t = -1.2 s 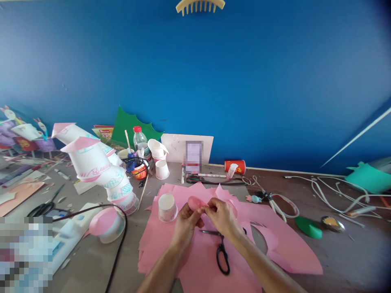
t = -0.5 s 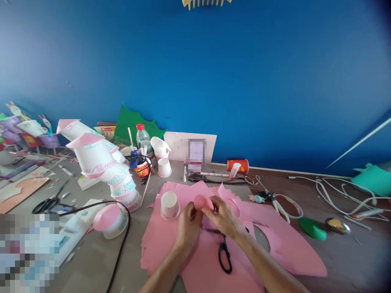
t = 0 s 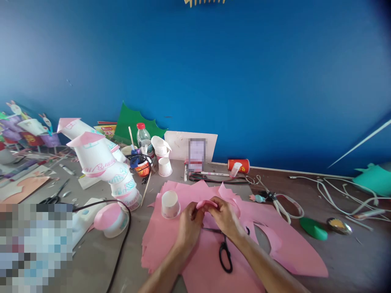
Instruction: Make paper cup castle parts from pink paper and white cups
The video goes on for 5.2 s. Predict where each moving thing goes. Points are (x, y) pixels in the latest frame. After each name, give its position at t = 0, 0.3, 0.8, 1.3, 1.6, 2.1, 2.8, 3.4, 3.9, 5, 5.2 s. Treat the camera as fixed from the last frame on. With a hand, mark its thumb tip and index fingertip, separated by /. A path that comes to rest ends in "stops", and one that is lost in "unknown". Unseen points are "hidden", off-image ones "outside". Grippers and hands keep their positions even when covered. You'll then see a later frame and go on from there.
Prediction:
right hand: (206, 203)/(205, 210) (205, 203)/(204, 208) (206, 205)/(207, 211) (207, 201)/(209, 213) (206, 203)/(204, 209) (204, 203)/(209, 212) (204, 203)/(204, 201) (204, 206)/(206, 204) (205, 205)/(206, 201) (205, 209)/(205, 194) (206, 209)/(202, 195)

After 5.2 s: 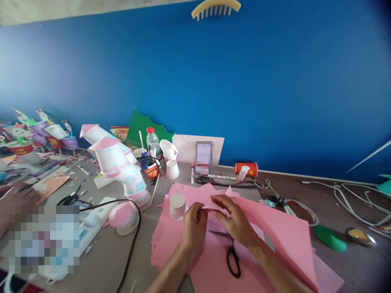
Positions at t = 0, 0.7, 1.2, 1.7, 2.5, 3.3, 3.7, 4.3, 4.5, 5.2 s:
small glue bottle: (243, 173) (243, 173) (242, 172) (245, 165) (239, 174) (201, 181) (178, 190) (176, 193) (178, 193) (181, 198)
left hand: (205, 210)/(207, 212) (204, 214)/(211, 209) (202, 212)/(206, 204) (203, 210)/(198, 198) (171, 201)/(170, 192) (184, 210)/(179, 194) (185, 212)/(182, 197) stops
right hand: (213, 211)/(210, 197) (219, 200)/(211, 197) (242, 175)/(244, 172) (239, 166)/(243, 164) (245, 175)/(240, 161) (204, 179)/(201, 179) (177, 187)/(182, 195) (174, 188)/(183, 196) (175, 188)/(186, 195) (177, 193)/(188, 198)

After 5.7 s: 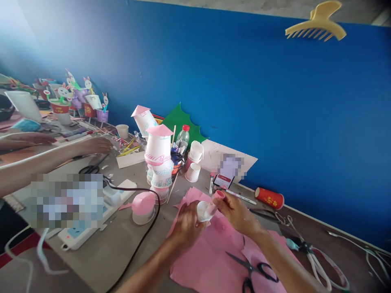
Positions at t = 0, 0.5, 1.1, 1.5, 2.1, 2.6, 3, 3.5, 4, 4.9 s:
small glue bottle: (215, 203) (219, 207) (225, 199) (214, 195) (210, 197) (206, 197) (217, 190) (205, 189) (206, 196) (214, 197)
right hand: (212, 197)/(219, 206) (218, 197)/(225, 207) (223, 193)/(225, 201) (212, 191)/(218, 199) (208, 192)/(212, 200) (203, 194)/(208, 197) (215, 187)/(216, 191) (204, 188)/(208, 191) (203, 193)/(208, 201) (213, 192)/(216, 200)

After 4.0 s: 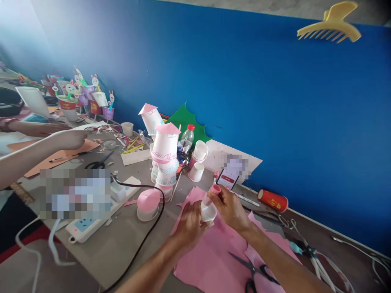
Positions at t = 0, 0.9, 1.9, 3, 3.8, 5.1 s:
small glue bottle: (211, 195) (220, 196) (211, 195) (217, 197) (210, 202) (265, 204)
right hand: (208, 192)/(213, 200) (218, 191)/(221, 199) (208, 193)/(211, 198) (214, 194)/(220, 201) (206, 199)/(212, 204) (261, 210)/(260, 204)

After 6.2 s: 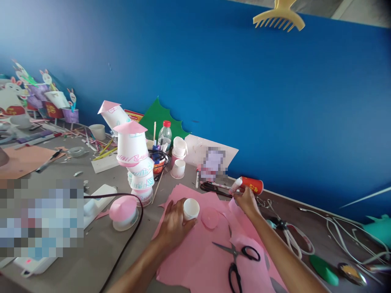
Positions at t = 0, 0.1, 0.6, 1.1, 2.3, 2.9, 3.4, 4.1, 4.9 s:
pink paper cone: (210, 218) (210, 218) (210, 218) (207, 218) (191, 208) (188, 209) (188, 206) (189, 209) (190, 209)
short white paper cup: (191, 210) (191, 210) (191, 210) (191, 210) (191, 213) (190, 217) (190, 214) (189, 218) (191, 219)
left hand: (191, 218)/(189, 202) (191, 218)/(189, 202) (191, 219)/(189, 203) (190, 220)/(189, 202) (191, 221)/(188, 202) (191, 220)/(188, 206) (193, 221)/(190, 209) stops
right hand: (233, 190)/(236, 186) (232, 195)/(234, 189) (218, 236)/(216, 204) (214, 224)/(204, 212) (200, 203)/(196, 205) (196, 226)/(194, 216) (186, 204)/(182, 193) (185, 212)/(181, 201) (193, 209)/(193, 190)

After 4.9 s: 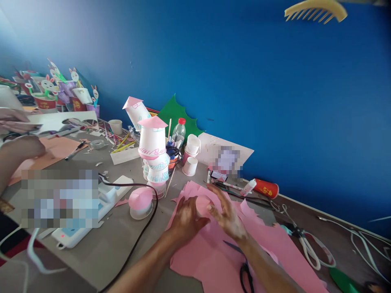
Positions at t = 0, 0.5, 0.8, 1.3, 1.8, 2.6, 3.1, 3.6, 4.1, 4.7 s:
pink paper cone: (204, 205) (204, 205) (202, 205) (203, 204) (140, 176) (128, 185) (125, 189) (123, 188) (128, 180) (128, 178)
short white paper cup: (203, 215) (203, 214) (201, 215) (202, 218) (145, 195) (134, 200) (131, 202) (129, 201) (134, 192) (134, 191)
left hand: (206, 218)/(203, 206) (205, 217)/(202, 206) (206, 220)/(200, 204) (208, 221)/(200, 200) (154, 189)/(146, 178) (139, 195)/(129, 181) (136, 199)/(127, 185) (134, 212)/(122, 197) (138, 204)/(130, 197) (132, 213)/(121, 199)
right hand: (207, 205)/(207, 186) (207, 207)/(207, 191) (234, 211)/(228, 198) (241, 219)/(233, 206) (238, 220)/(229, 208) (237, 219)/(227, 209) (235, 218)/(224, 210) stops

